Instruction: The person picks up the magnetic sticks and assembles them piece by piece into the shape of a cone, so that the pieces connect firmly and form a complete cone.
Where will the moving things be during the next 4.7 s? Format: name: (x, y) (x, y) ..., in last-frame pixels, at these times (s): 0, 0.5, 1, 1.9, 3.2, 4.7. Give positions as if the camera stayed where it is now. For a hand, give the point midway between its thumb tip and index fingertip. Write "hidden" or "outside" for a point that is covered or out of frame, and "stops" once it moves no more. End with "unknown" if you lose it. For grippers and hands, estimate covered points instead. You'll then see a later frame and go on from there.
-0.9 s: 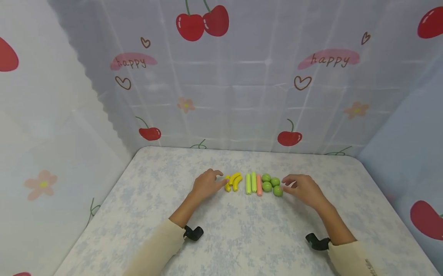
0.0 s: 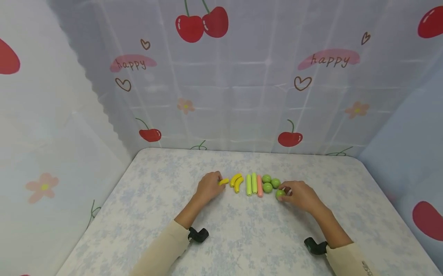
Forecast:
yellow curved magnetic stick: (223, 182) (218, 187) (224, 200) (232, 212) (230, 219) (229, 216)
green magnetic ball: (280, 195) (278, 193) (261, 199) (244, 201) (240, 205) (236, 200)
left hand: (225, 184) (223, 186) (231, 200) (240, 210) (239, 212) (236, 208)
right hand: (280, 196) (278, 195) (262, 201) (245, 203) (247, 186) (238, 183)

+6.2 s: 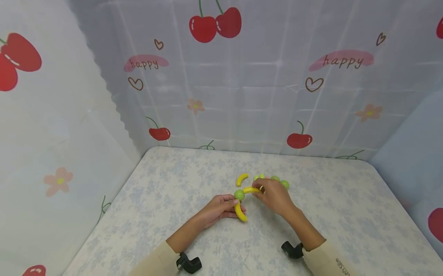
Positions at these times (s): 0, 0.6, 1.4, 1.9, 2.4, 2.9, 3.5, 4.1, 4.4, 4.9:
yellow curved magnetic stick: (239, 213) (240, 222) stops
yellow curved magnetic stick: (253, 190) (246, 195) (246, 194) (247, 194) (245, 193) stops
green magnetic ball: (239, 195) (237, 206) stops
green magnetic ball: (284, 185) (284, 185) (284, 185) (284, 185) (284, 185) (282, 183) (285, 179) (268, 182) (261, 190) (258, 193)
right hand: (254, 192) (248, 197) (270, 177) (289, 173) (289, 180) (286, 183) (287, 179) (271, 183) (263, 191) (259, 194)

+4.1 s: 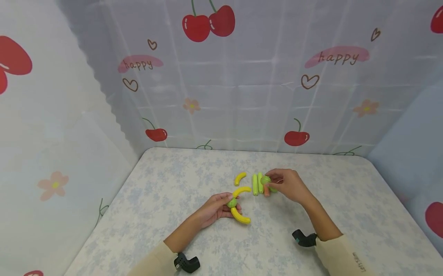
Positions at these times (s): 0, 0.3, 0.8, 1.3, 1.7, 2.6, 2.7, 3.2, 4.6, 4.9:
yellow curved magnetic stick: (239, 218) (240, 217) (241, 219) (244, 229) (241, 231) (242, 231) stops
yellow curved magnetic stick: (242, 190) (241, 190) (241, 191) (240, 199) (234, 204) (228, 207) stops
yellow curved magnetic stick: (239, 177) (239, 177) (239, 177) (239, 177) (239, 177) (239, 177) (239, 177) (239, 177) (244, 185) (249, 192)
green magnetic ball: (233, 202) (233, 203) (234, 205) (233, 215) (228, 220) stops
green magnetic ball: (266, 181) (258, 189) (255, 192) (252, 196) (247, 202) (240, 201) stops
right hand: (268, 181) (261, 189) (257, 193) (253, 195) (250, 200) (245, 200) (245, 198) (245, 179) (245, 187) (251, 194)

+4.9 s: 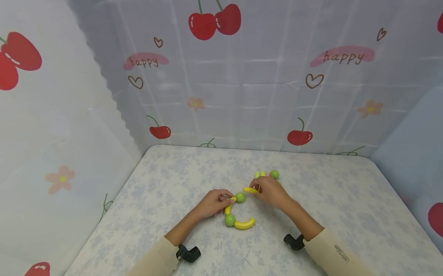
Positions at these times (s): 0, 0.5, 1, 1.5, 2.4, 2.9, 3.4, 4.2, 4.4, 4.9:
yellow curved magnetic stick: (244, 225) (245, 225) (247, 227) (247, 227) (261, 223) (264, 220) (263, 217) stops
yellow curved magnetic stick: (230, 204) (229, 204) (229, 208) (229, 208) (238, 227) (245, 234) stops
yellow curved magnetic stick: (252, 190) (253, 197) (254, 198) (254, 199) (240, 199) (239, 206) stops
green magnetic ball: (230, 220) (230, 220) (232, 223) (232, 223) (254, 233) (261, 232) stops
green magnetic ball: (241, 197) (240, 197) (240, 199) (240, 200) (233, 211) (234, 220) stops
left hand: (237, 200) (237, 199) (236, 195) (252, 194) (243, 200) (243, 208) stops
right hand: (254, 193) (255, 199) (259, 200) (253, 226) (260, 218) (260, 215) (262, 209) (279, 184) stops

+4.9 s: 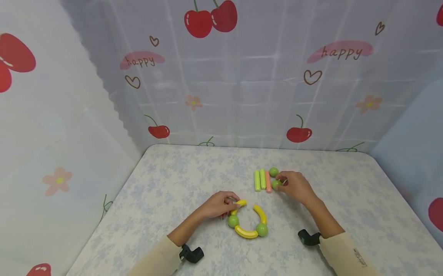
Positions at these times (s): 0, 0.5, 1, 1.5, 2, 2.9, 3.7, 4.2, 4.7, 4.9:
green magnetic ball: (276, 185) (262, 188) (251, 199) stops
right hand: (278, 185) (263, 189) (253, 200) (253, 200) (261, 213) (261, 208) (272, 182) (274, 184) (275, 188) (276, 190)

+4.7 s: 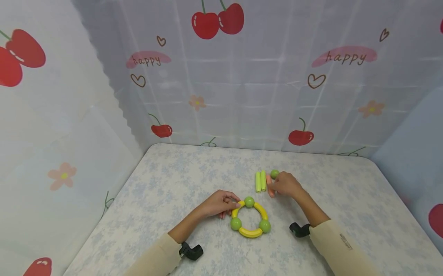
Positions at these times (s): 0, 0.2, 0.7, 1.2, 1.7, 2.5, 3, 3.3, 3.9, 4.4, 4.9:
yellow curved magnetic stick: (262, 211) (262, 211) (262, 211) (262, 211) (262, 211) (262, 211) (262, 211) (262, 211) (263, 212) (264, 220) (260, 226)
yellow curved magnetic stick: (250, 234) (250, 234) (250, 234) (250, 234) (250, 234) (250, 234) (250, 234) (250, 234) (247, 233) (239, 228) (234, 220)
yellow curved magnetic stick: (237, 208) (237, 208) (237, 208) (237, 208) (237, 208) (237, 208) (237, 208) (237, 208) (238, 205) (244, 202) (250, 201)
green magnetic ball: (265, 226) (265, 226) (265, 226) (265, 226) (265, 226) (265, 226) (265, 226) (265, 226) (263, 227) (256, 232) (245, 230)
green magnetic ball: (236, 224) (236, 224) (236, 224) (236, 224) (236, 224) (236, 224) (236, 224) (236, 224) (235, 220) (234, 212) (236, 204)
green magnetic ball: (249, 202) (249, 202) (249, 202) (249, 202) (249, 202) (249, 202) (249, 202) (249, 202) (251, 203) (258, 205) (263, 210)
pink straight magnetic stick: (270, 185) (271, 187) (272, 191) (263, 183) (254, 187) (251, 191) (251, 192) (251, 192) (253, 192) (261, 195) (265, 200)
right hand: (276, 189) (277, 192) (275, 195) (265, 188) (255, 192) (253, 197) (259, 195) (257, 199) (256, 204) (263, 207) (270, 213)

